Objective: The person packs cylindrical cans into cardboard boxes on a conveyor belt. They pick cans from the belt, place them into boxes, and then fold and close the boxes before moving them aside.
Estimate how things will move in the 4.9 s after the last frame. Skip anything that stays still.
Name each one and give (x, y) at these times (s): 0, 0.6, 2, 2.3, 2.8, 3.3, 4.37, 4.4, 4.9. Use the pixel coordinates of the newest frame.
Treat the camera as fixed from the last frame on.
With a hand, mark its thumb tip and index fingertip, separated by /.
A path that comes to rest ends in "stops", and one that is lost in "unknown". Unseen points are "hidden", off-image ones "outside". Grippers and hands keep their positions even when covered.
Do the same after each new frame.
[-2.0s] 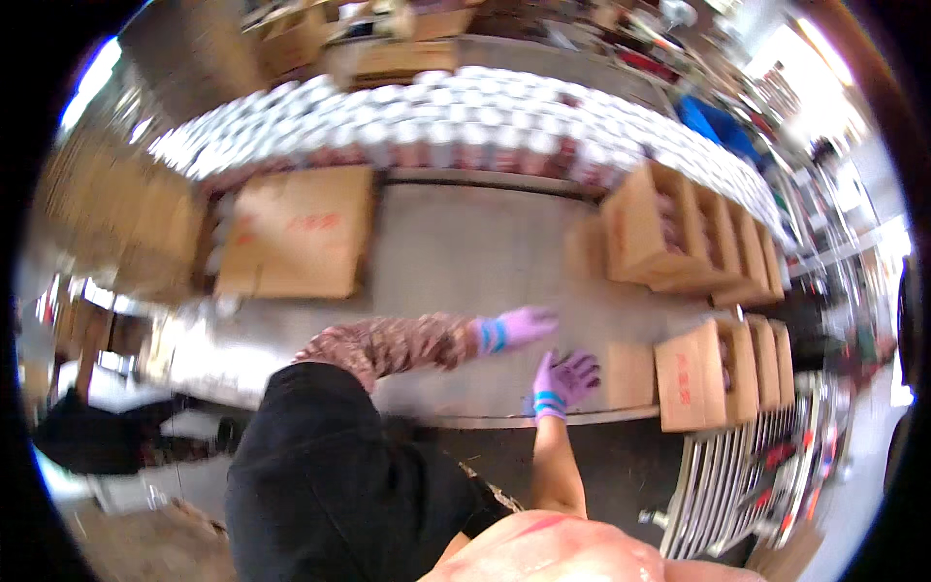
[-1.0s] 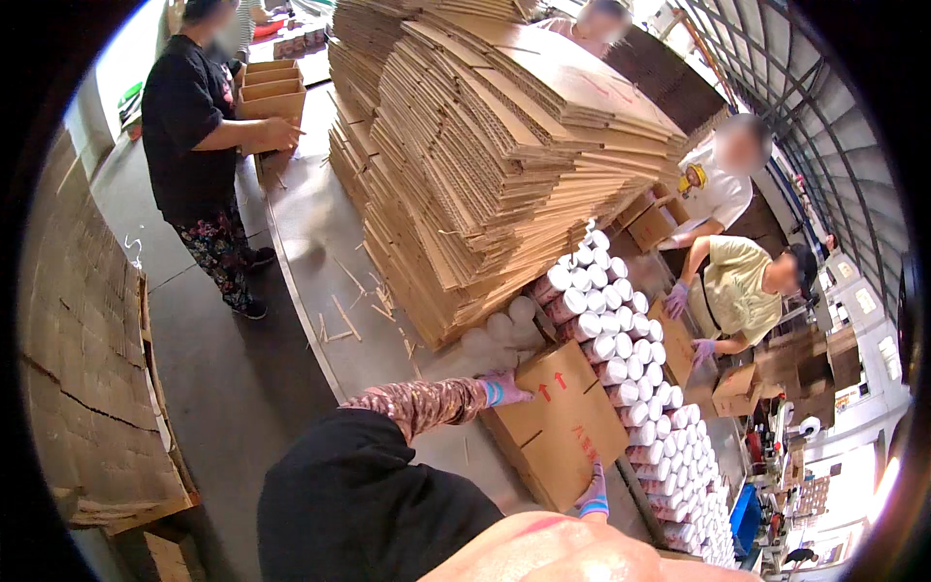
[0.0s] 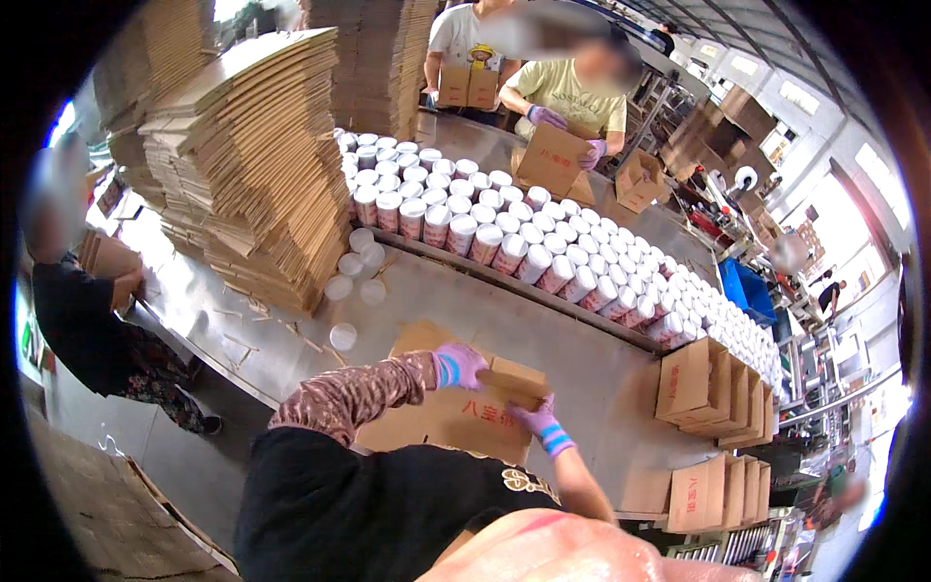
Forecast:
cardboard box with red print: (473, 400) (477, 323) (446, 431) (446, 431) (446, 431) (446, 431) (406, 433) (404, 432) (611, 505)
bunch of white-lidded cans: hidden hidden (506, 256) (496, 269) (467, 332) hidden hidden hidden hidden
left hand: (477, 387)/(477, 374) (421, 356)/(428, 335) (495, 339)/(500, 322) (476, 271)/(493, 251) (464, 315)/(478, 302) (479, 261)/(489, 231) (330, 372)/(338, 388) (326, 393)/(334, 415) (586, 441)/(579, 458)
right hand: (515, 406)/(544, 384) (542, 332)/(552, 342) (528, 309)/(536, 268) (492, 294)/(504, 253) (492, 353)/(487, 329) (490, 272)/(511, 241) (494, 380)/(511, 360) (476, 407)/(492, 380) (644, 557)/(656, 542)

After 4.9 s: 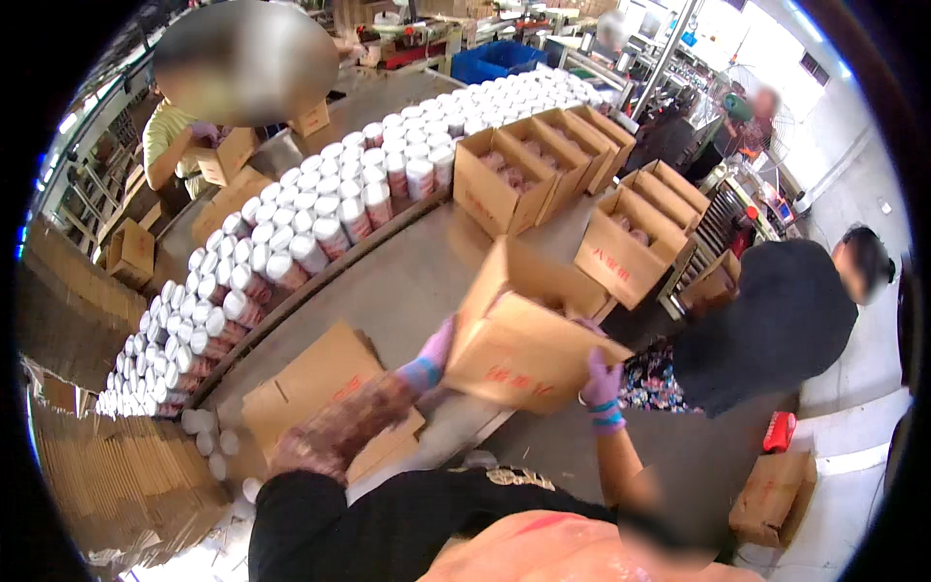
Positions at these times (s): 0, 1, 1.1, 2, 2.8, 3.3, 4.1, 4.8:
cardboard box with red print: (531, 332) (602, 288) stops
cardboard box with red print: hidden (387, 415) (376, 412) (316, 413) (376, 447) (365, 447) stops
bunch of white-lidded cans: hidden hidden hidden hidden (255, 292) (262, 292) (281, 383) hidden
left hand: (454, 315)/(472, 326) (335, 421)/(328, 410) (318, 409)/(312, 399) (237, 421)/(200, 395) (321, 434)/(322, 403) (264, 316)/(241, 285) (300, 387)/(316, 389) (258, 337)/(234, 303)
right hand: (586, 352)/(584, 329) (374, 401)/(402, 356) (370, 362)/(391, 322) (261, 406)/(238, 366) (420, 438)/(391, 426) (311, 286)/(285, 246) (305, 396)/(316, 385) (286, 302)/(260, 275)

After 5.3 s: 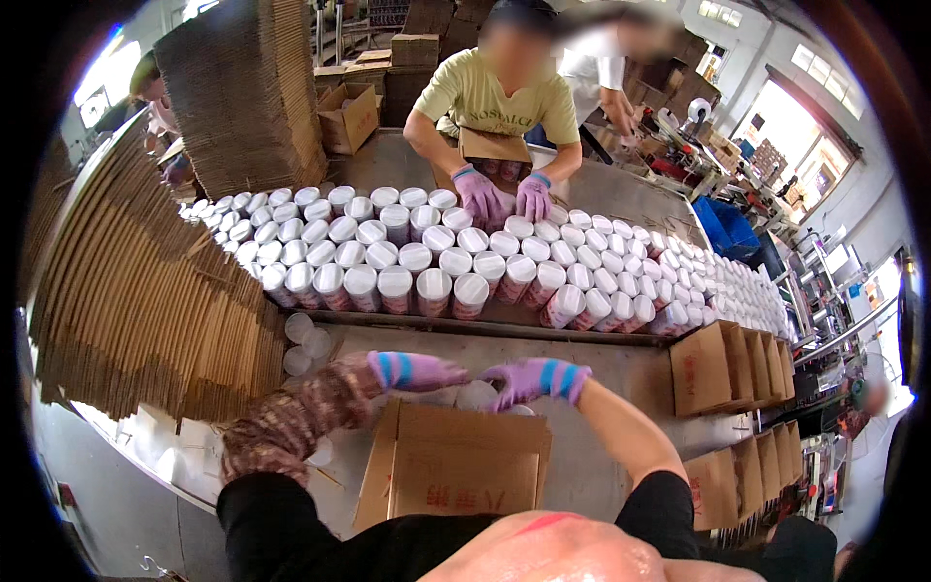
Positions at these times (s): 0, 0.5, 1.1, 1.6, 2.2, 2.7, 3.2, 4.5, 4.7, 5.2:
cardboard box with red print: (468, 463) (468, 463) (621, 490) (700, 508) (693, 553) stops
cardboard box with red print: hidden hidden hidden (462, 473) (470, 482) (457, 437) (427, 463) (376, 496) stops
bunch of white-lidded cans: hidden hidden hidden hidden hidden hidden hidden (433, 306) (449, 318) (417, 418)
left hand: (457, 406)/(470, 400) (408, 416)/(412, 408) (578, 459)/(582, 448) (517, 444)/(521, 400) (476, 442)/(475, 427) (416, 482)/(410, 455) (409, 394)/(366, 342) (409, 314)/(414, 278) (425, 349)/(434, 317) (415, 413)/(425, 414)
right hand: (487, 416)/(479, 381) (534, 423)/(546, 390) (657, 545)/(671, 528) (654, 526)/(690, 523) (567, 457)/(594, 419) (484, 439)/(515, 442) (475, 433)/(465, 391) (443, 327)/(441, 276) (474, 342)/(466, 297) (407, 443)/(424, 438)

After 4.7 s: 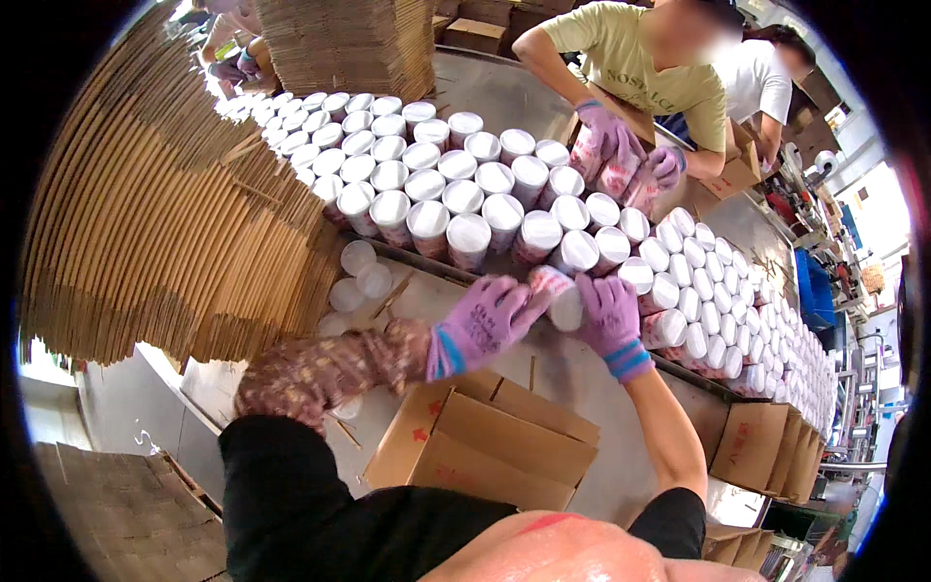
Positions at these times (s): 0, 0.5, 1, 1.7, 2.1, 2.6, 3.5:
cardboard box with red print: (502, 454) (502, 454) (502, 454) (502, 454) (502, 454) (377, 514) outside
bunch of white-lidded cans: (550, 301) (484, 411) hidden hidden hidden hidden hidden
bunch of white-lidded cans: hidden (522, 270) (521, 276) (470, 382) (419, 468) (513, 547) outside
left hand: (514, 331)/(538, 299) (482, 403)/(491, 402) (496, 284)/(513, 230) (420, 432)/(444, 364) (428, 457)/(441, 449) (376, 490)/(395, 458) (610, 536)/(616, 522)
right hand: (565, 334)/(575, 283) (470, 446)/(485, 435) (517, 307)/(546, 242) (477, 410)/(503, 345) (381, 507)/(414, 456) (373, 534)/(394, 485) outside

